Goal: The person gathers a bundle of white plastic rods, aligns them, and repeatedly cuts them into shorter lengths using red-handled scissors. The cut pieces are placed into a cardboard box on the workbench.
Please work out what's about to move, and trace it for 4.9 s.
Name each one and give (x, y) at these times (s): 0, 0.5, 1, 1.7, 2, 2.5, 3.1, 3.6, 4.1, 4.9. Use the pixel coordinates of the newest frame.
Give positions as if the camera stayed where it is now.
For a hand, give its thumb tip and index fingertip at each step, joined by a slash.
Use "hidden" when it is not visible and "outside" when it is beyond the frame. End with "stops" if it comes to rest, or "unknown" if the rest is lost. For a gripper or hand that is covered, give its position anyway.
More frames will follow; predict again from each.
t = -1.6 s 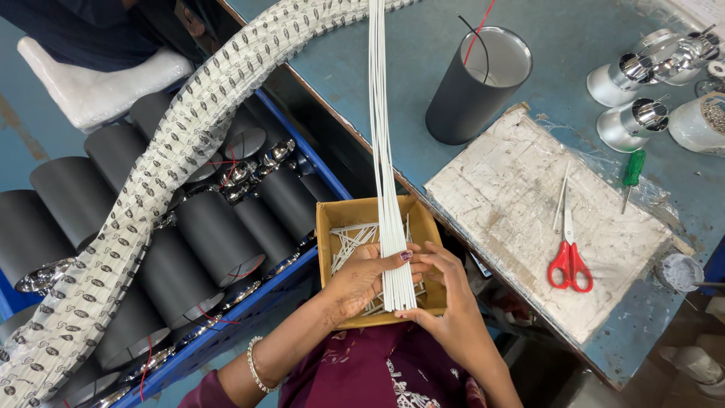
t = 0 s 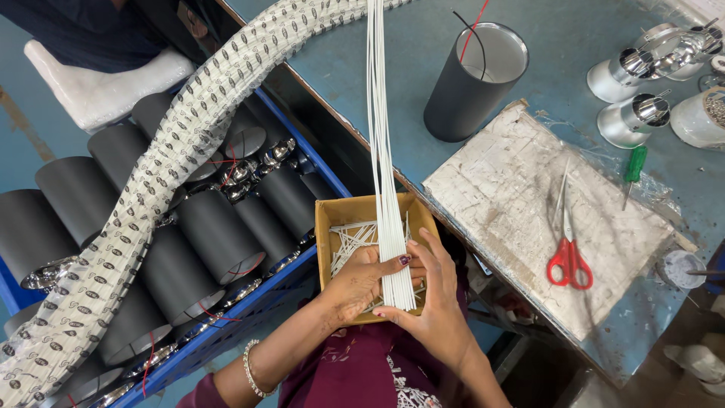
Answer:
bundle of long white plastic rods: (379, 153) (379, 156) (377, 156) (368, 153) (374, 159) (374, 164) stops
single short white plastic rod: (558, 196) (558, 196) (558, 196) (549, 194) (416, 249) (406, 269) hidden hidden hidden hidden
left hand: (403, 259)/(413, 250) (401, 264)/(411, 254) (399, 264)/(410, 258) (391, 265)/(401, 262) (395, 266)/(406, 262) (397, 266)/(408, 262) (395, 267)/(405, 263) (394, 267)/(405, 263) (393, 264)/(406, 255) (393, 266)/(405, 263)
right hand: (373, 317)/(413, 241) (384, 327)/(416, 243) (400, 309)/(433, 239) (543, 212)/(549, 217) (437, 290)/(434, 292) (413, 300)/(414, 308) (396, 329)/(422, 274) (387, 322)/(411, 257) (381, 322)/(404, 255) (420, 295)/(408, 300)

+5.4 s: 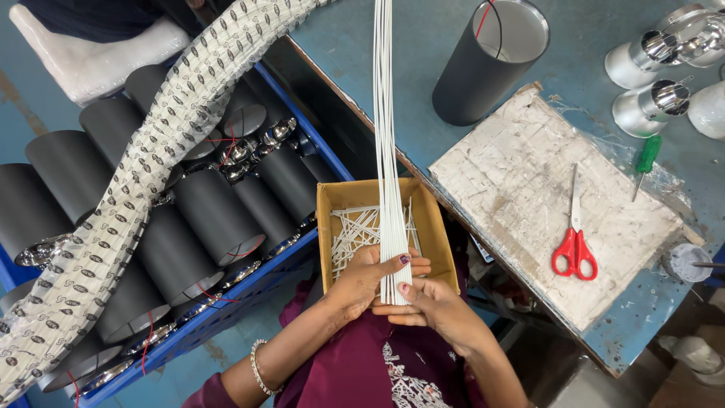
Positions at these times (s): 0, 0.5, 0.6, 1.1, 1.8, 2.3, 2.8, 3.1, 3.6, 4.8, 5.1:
bundle of long white plastic rods: (386, 153) (387, 154) (387, 154) (388, 152) (384, 142) (383, 145) (379, 150) (379, 142) (377, 129) (358, 138) (356, 138)
red-handled scissors: (575, 230) (575, 230) (575, 230) (575, 230) (575, 230) (575, 230) (575, 230) (574, 233) (592, 248) (385, 262) (382, 262)
left hand: (403, 255)/(415, 252) (405, 254)/(417, 250) (405, 254)/(417, 250) (405, 252)/(416, 249) (401, 233)/(412, 229) (396, 234)/(407, 230) (394, 233)/(404, 230) (392, 233)/(400, 232) (386, 237)/(397, 237) (351, 279)/(365, 280) (351, 277)/(366, 280)
right hand: (403, 283)/(386, 294) (397, 281)/(381, 295) (396, 281)/(382, 295) (394, 276)/(384, 295) (392, 283)/(385, 301) (441, 284)/(427, 286) (578, 267)/(589, 271) (559, 260)/(580, 266) (580, 275)/(576, 274) (423, 282)/(419, 287) (434, 283)/(412, 287)

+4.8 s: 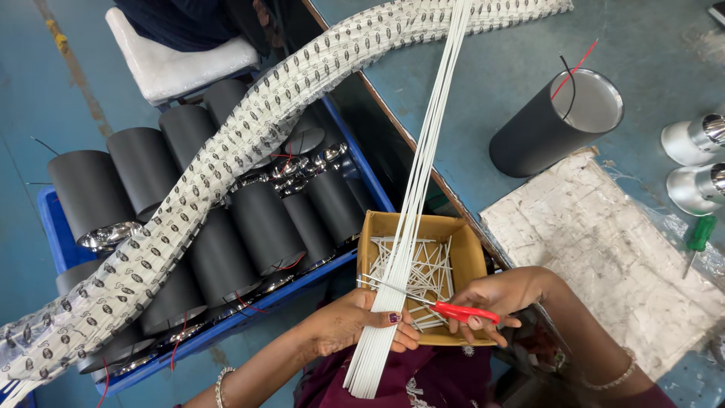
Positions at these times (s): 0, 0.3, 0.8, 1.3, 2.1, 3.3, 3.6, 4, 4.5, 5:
red-handled scissors: (436, 306) (435, 306) (437, 309) (440, 311) (451, 319) (458, 325) (449, 322) (426, 315) stops
left hand: (396, 317)/(408, 319) (396, 315)/(408, 319) (394, 315)/(405, 318) (395, 315)/(405, 320) (396, 324)/(405, 327) (395, 333)/(404, 334) (398, 335)/(408, 337) stops
right hand: (466, 330)/(456, 333) (478, 333)/(451, 333) (466, 339)/(468, 336) (468, 339)/(481, 337) (480, 340)/(489, 348) (494, 360)/(483, 360) (488, 361)/(463, 351) (465, 350)/(445, 344) (460, 350)/(445, 340) (457, 346)/(458, 337)

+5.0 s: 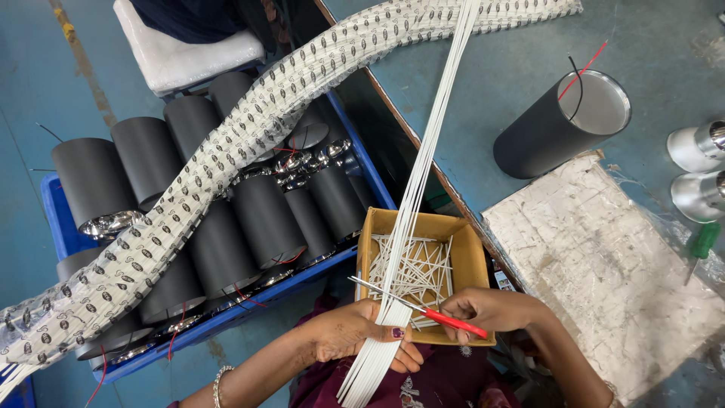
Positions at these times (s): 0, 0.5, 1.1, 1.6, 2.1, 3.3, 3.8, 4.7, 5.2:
bundle of long white plastic rods: (419, 181) (426, 150) (426, 150) (426, 150) (426, 150) (428, 146) (442, 150) (453, 156) (451, 159)
red-handled scissors: (424, 311) (435, 313) (607, 288) (618, 289) stops
single short white plastic rod: hidden hidden hidden hidden (467, 281) (491, 293) (448, 261) (442, 264) hidden
bunch of short white plastic rods: hidden (374, 354) (432, 278) (449, 281) (435, 282) (437, 291) hidden hidden hidden
left hand: (399, 331)/(413, 338) (400, 336)/(411, 341) (450, 252)/(456, 256) (462, 260)/(470, 265) (448, 260)/(455, 264) (428, 181)/(417, 187) (438, 193)/(442, 193) (435, 240)/(443, 245) (438, 257)/(447, 255)
right hand: (456, 346)/(458, 338) (466, 341)/(470, 345) (613, 320)/(642, 317) (468, 292)/(462, 288) (470, 286)/(464, 284) (499, 295)/(487, 291) (451, 263)/(441, 264) (437, 270)/(426, 269) (443, 270)/(432, 275)

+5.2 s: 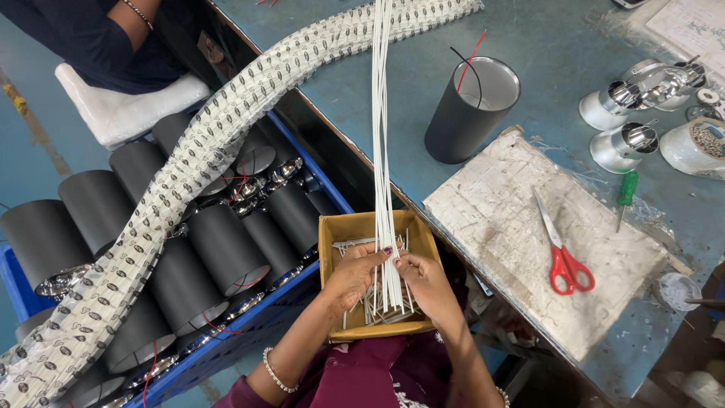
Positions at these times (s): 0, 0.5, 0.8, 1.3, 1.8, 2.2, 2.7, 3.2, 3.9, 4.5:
left hand: (389, 250)/(399, 247) (395, 250)/(403, 247) (395, 249)/(405, 249) (393, 250)/(403, 248) (396, 251)/(405, 249) (397, 251)/(404, 248) (396, 256)/(404, 249) (395, 256)/(403, 250) (385, 236)/(402, 236) (390, 263)/(396, 263)
right hand: (396, 262)/(388, 269) (394, 263)/(393, 274) (396, 262)/(399, 280) (395, 305)/(410, 279) (382, 322)/(406, 245) (374, 322)/(397, 244) (375, 320)/(399, 238) (404, 284)/(394, 290) (382, 282)/(375, 288) (382, 286)/(376, 291)

